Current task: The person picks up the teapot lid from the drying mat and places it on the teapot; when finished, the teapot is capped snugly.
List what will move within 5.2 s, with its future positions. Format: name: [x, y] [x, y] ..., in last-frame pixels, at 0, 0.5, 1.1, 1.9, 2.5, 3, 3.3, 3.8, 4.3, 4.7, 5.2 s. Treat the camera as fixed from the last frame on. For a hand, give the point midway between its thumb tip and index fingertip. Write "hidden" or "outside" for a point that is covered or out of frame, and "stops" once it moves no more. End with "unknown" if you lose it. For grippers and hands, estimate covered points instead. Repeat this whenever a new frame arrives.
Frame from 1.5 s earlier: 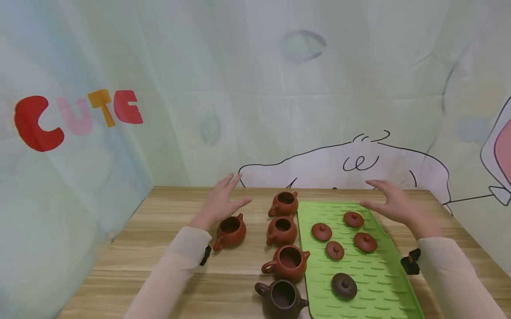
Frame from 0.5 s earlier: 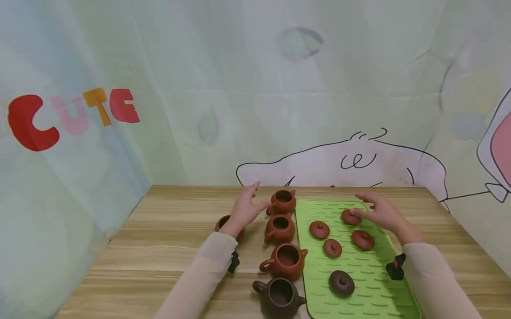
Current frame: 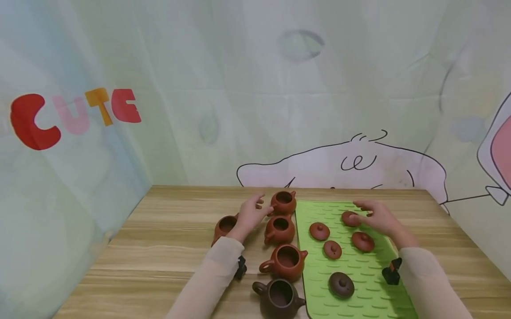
red-brown clay teapot lid: [350, 218] [351, 219] [351, 218] [350, 217] [340, 208] [319, 201] [309, 198] [297, 195] [287, 193] [284, 195] [283, 197]
right hand: [340, 208] [337, 212] [337, 215] [337, 214] [328, 203] [309, 196] [299, 195] [287, 191] [278, 190] [275, 191] [274, 193]

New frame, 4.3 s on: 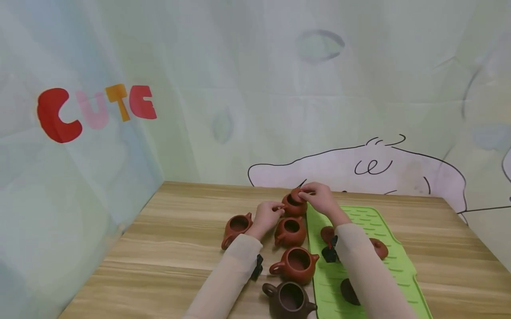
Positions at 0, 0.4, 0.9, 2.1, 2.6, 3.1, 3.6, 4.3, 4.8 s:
left hand: [275, 207] [275, 207] [275, 207] [275, 207] [274, 206] [260, 205] [235, 208] [222, 225] [221, 233]
right hand: [290, 191] [286, 192] [285, 194] [285, 195] [291, 188] [308, 192] [318, 207] [318, 221] [318, 224]

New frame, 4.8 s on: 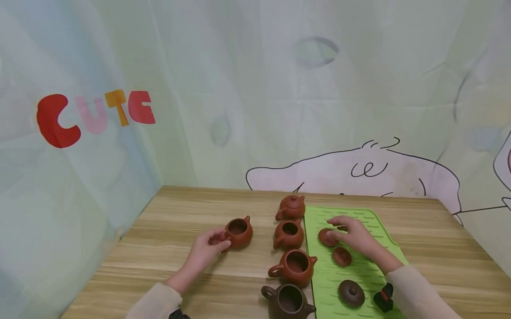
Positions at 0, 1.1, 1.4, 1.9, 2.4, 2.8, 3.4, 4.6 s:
red-brown clay teapot lid: [328, 237] [328, 237] [328, 238] [327, 233] [314, 218] [295, 213] [267, 210] [237, 220]
right hand: [316, 226] [314, 233] [315, 234] [315, 230] [303, 215] [285, 210] [256, 208] [227, 217]

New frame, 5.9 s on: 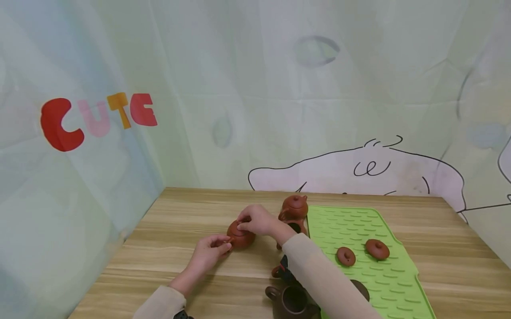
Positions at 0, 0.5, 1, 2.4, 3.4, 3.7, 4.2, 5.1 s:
small red-brown clay teapot lid: [346, 256] [346, 256] [346, 256] [346, 256] [346, 256] [345, 256] [345, 256] [327, 228]
left hand: [222, 241] [222, 242] [222, 233] [266, 234] [274, 238] stops
right hand: [229, 225] [229, 224] [241, 210] [333, 240] [332, 252] [332, 253] [332, 253] [315, 224]

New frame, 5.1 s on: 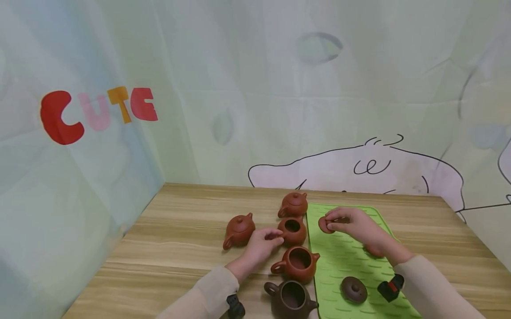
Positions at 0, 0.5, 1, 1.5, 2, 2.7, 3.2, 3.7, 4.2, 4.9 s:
small red-brown clay teapot lid: [327, 225] [309, 219] [295, 220] [293, 224] stops
left hand: [274, 235] [274, 235] [274, 235] [274, 236] [274, 236] [274, 236] [273, 235] [267, 243] [269, 254] [273, 259]
right hand: [315, 222] [298, 216] [285, 217] [281, 220] [281, 222] [281, 222] [286, 215] [316, 214] [346, 229] [362, 237]

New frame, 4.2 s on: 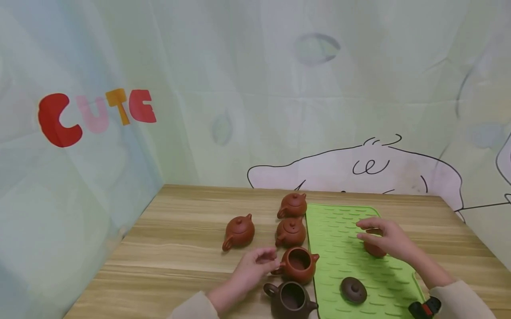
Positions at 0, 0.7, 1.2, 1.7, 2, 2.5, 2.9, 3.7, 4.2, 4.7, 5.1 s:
large red-brown clay teapot lid: [375, 247] [375, 247] [375, 247] [375, 247] [374, 247] [364, 242] [348, 242] [321, 248] [307, 253] [301, 257] [300, 258]
right hand: [345, 229] [361, 237] [362, 241] [361, 242] [360, 242] [352, 237] [337, 237] [308, 242] [294, 248] [289, 251] [287, 251]

